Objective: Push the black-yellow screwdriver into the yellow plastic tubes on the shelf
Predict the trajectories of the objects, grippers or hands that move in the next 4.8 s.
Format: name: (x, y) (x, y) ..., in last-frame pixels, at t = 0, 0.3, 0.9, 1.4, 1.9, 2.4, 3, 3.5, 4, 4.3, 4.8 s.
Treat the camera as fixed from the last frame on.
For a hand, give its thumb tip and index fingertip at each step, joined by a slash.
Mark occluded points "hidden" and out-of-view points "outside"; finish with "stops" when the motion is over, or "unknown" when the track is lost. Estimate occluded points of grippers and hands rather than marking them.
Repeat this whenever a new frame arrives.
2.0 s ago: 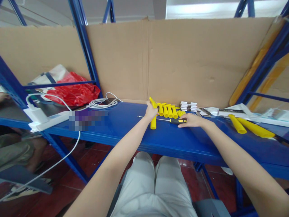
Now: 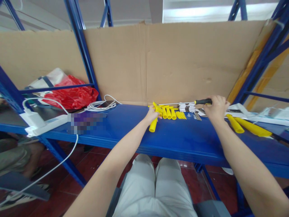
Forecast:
right hand: (205, 103)/(204, 99) (204, 103)/(203, 100) (203, 104)/(203, 101) (204, 103)/(204, 100) (204, 104)/(204, 100) (204, 104)/(204, 101) (203, 105)/(205, 103) (200, 108)/(204, 105) (200, 109)/(202, 105) (199, 111)/(200, 108) (200, 111)/(200, 109)

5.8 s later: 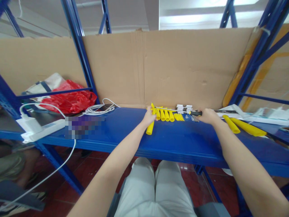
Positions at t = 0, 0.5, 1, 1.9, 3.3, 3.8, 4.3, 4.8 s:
right hand: (196, 116)/(196, 114) (197, 122)/(198, 123) (196, 120)/(196, 121) stops

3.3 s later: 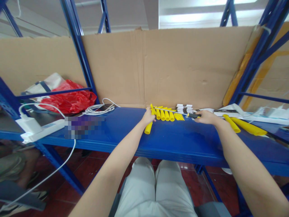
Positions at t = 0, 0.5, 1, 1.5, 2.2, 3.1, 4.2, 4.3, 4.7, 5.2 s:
black-yellow screwdriver: (181, 114) (181, 114) (181, 114) (181, 114) (183, 110) (184, 108) (184, 107) (184, 106) (182, 104) (180, 108)
right hand: (195, 119)/(195, 120) (195, 119)/(195, 120) (195, 120)/(194, 121) (195, 119)/(194, 120) (196, 113)/(196, 112) (195, 111)/(200, 108) (197, 109)/(198, 105) (197, 110)/(200, 104) (197, 107)/(196, 102) (191, 112)/(196, 108)

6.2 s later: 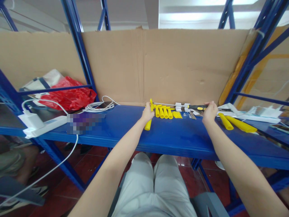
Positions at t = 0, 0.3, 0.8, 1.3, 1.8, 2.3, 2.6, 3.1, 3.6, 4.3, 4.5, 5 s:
right hand: (212, 99)/(205, 104) (206, 102)/(207, 103) (209, 94)/(205, 103) (206, 96)/(205, 105) (205, 95)/(201, 106) unknown

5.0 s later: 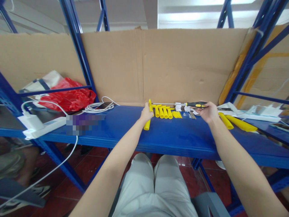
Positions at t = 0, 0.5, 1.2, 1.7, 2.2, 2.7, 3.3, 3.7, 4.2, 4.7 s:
right hand: (201, 103)/(203, 102) (198, 99)/(199, 105) (200, 98)/(200, 104) (200, 98)/(200, 105) (199, 99)/(201, 105) (199, 99)/(200, 105) (199, 100)/(201, 105) (199, 98)/(199, 106) (197, 100)/(197, 106) (202, 104)/(202, 103)

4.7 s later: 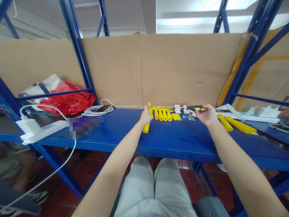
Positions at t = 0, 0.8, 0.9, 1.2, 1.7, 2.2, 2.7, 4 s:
black-yellow screwdriver: (180, 107) (181, 110) (181, 110) (181, 111) (181, 110) (181, 111) (181, 111) (172, 119)
right hand: (200, 106)/(201, 105) (202, 106)/(201, 104) (201, 106)/(201, 104) (202, 107)/(200, 104) (201, 106)/(201, 105) (201, 107)/(201, 105) (201, 107)/(202, 106) (183, 117)/(184, 114)

